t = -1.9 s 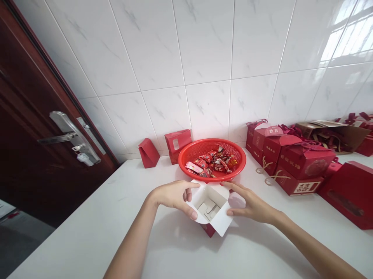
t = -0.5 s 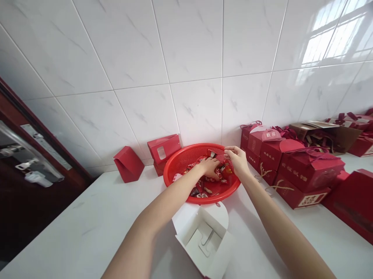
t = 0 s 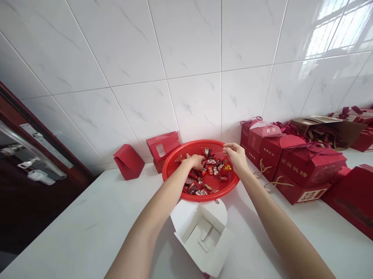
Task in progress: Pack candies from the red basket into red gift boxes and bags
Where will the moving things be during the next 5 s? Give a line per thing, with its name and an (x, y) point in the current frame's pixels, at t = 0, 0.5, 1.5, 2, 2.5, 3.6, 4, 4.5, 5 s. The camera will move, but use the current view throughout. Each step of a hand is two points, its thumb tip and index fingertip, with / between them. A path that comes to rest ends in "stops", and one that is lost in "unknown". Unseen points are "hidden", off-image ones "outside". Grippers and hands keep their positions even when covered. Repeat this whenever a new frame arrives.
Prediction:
bunch of red and white wrapped candies: hidden hidden (207, 159) (222, 154) stops
right hand: (224, 148)/(223, 147) (223, 148)/(223, 147) (210, 157)/(217, 157) (220, 150)/(227, 150) (218, 149)/(222, 145) stops

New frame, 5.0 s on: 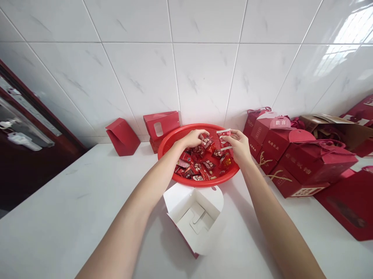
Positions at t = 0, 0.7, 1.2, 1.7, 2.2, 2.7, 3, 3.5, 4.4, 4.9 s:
left hand: (202, 144)/(209, 136) (214, 140)/(217, 133) (216, 140)/(221, 136) unknown

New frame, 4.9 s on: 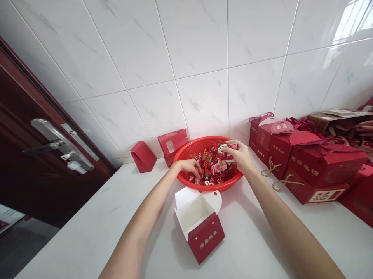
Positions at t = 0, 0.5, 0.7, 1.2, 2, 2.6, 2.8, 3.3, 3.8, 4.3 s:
red gift box with white interior: (199, 223) (199, 223) (199, 223) (199, 223) (199, 223) (199, 223) (199, 223) (199, 223) (204, 229) (203, 234)
bunch of red and white wrapped candies: (228, 150) (228, 151) (228, 151) (228, 151) (212, 161) (200, 173) (206, 172) (208, 182) (206, 185) (202, 237)
dark red candy packet with gold pattern: hidden hidden hidden (197, 165) (191, 159) (182, 166) (186, 171) (190, 208) (199, 232) (199, 232)
left hand: (199, 178)/(201, 175) (206, 158)/(203, 158) (207, 158)/(203, 160) (198, 180)/(200, 173) (192, 148)/(195, 149) (180, 157)/(181, 154) (187, 168)/(188, 153) (182, 206)/(196, 180) (180, 222)/(191, 200) (177, 237)/(194, 204)
right hand: (221, 148)/(226, 144) (221, 148)/(225, 144) (221, 148)/(225, 144) (220, 148)/(225, 145) (206, 157)/(207, 152) (191, 171)/(196, 166) (196, 170)/(200, 164) (196, 182)/(200, 175) (190, 187)/(195, 188) (192, 208)/(188, 203)

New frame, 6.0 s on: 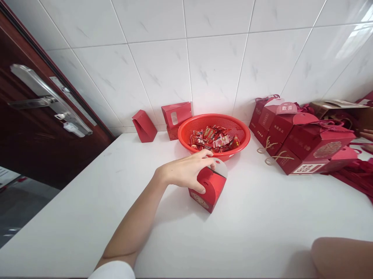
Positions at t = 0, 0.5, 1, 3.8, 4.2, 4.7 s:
red paper gift bag with oval window: (145, 126) (145, 126) (145, 126) (145, 126) (142, 127) (150, 146)
left hand: (203, 192)/(214, 175) (208, 192)/(223, 165) (215, 195)/(213, 180) (176, 125)/(177, 117) (136, 118)/(138, 116) (152, 120)/(154, 123)

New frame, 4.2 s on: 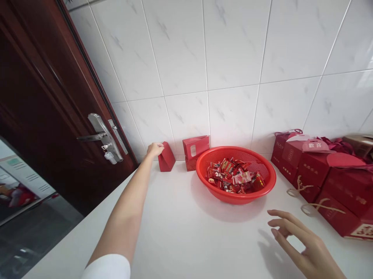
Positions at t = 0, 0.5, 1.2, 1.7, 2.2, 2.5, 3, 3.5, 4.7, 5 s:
red paper gift bag with oval window: (166, 157) (174, 181) (260, 242) (256, 240) (251, 246) (248, 250) (249, 245) (249, 245) hidden hidden
left hand: (163, 150)/(164, 148) (178, 155)/(179, 159) (267, 210)/(277, 209) (253, 196)/(243, 200) (247, 195)/(241, 203) (245, 191)/(254, 191) (235, 180)/(242, 178) (240, 184)/(238, 178) (229, 169)/(233, 167) (227, 175)/(234, 172)
right hand: (273, 232)/(270, 229) (264, 240)/(260, 239) (274, 253)/(276, 263) (284, 247)/(279, 251) (278, 244)/(265, 238) (287, 234)/(273, 231) (285, 230)/(273, 230) (263, 172)/(258, 173) (244, 176)/(239, 166) (247, 178)/(237, 171)

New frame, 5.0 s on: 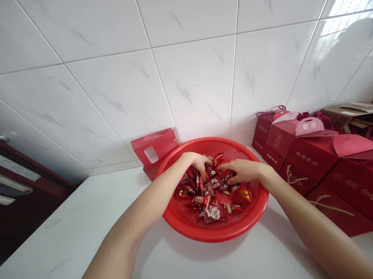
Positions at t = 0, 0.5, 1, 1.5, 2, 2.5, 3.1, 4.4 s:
bunch of red and gold wrapped candies: (222, 166) (223, 167) (226, 163) (225, 157) (216, 150) (228, 143) (228, 150) (237, 146)
left hand: (204, 183)/(213, 172) (204, 179)/(206, 173) (205, 162)/(206, 162) (226, 168)/(213, 167) (212, 149)/(211, 151) (216, 187)/(223, 175) (211, 173)/(208, 168) (221, 143)/(227, 142)
right hand: (230, 182)/(217, 172) (229, 171)/(219, 172) (222, 151)/(225, 159) (224, 145)/(227, 152) (223, 148)/(222, 144) (226, 145)/(232, 144) (226, 152)/(231, 148) (231, 141)/(233, 138)

